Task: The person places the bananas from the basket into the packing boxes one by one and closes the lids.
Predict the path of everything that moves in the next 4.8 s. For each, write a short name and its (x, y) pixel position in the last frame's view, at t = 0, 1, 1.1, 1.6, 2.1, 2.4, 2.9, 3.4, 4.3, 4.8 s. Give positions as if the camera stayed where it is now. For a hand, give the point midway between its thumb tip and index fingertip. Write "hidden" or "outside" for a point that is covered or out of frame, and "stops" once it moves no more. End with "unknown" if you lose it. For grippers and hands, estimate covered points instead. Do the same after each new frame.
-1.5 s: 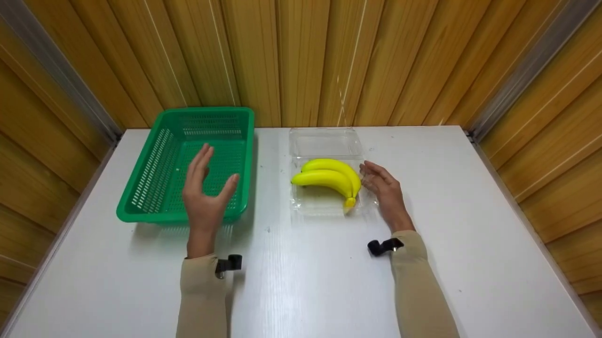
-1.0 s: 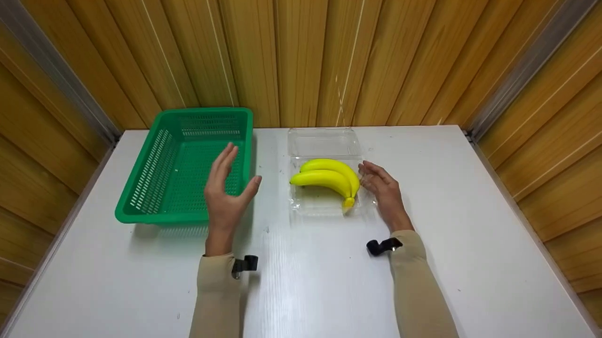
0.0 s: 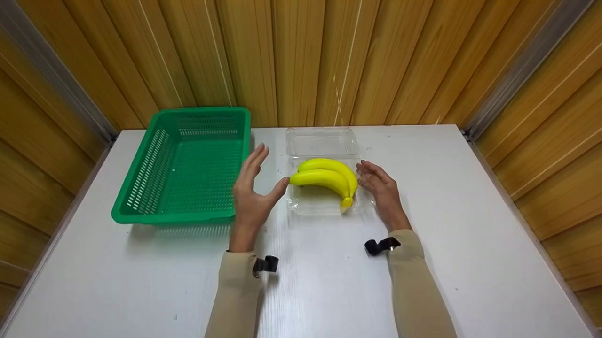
left hand: (282, 166) (308, 167) (309, 167) (304, 170) (305, 175) (304, 176) (305, 179) stops
right hand: (369, 171) (368, 172) (368, 171) (368, 172) (367, 172) (367, 172) (368, 172) (368, 172) (370, 166) (366, 157)

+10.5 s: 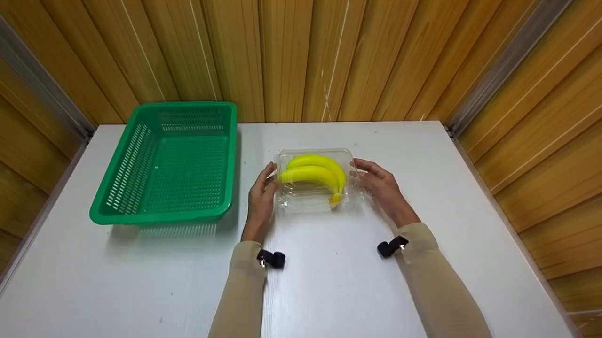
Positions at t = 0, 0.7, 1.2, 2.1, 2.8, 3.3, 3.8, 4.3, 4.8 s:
right hand: (361, 170) (362, 173) (362, 178) (362, 182) (363, 185) (363, 186) (362, 186) (361, 185) (361, 181)

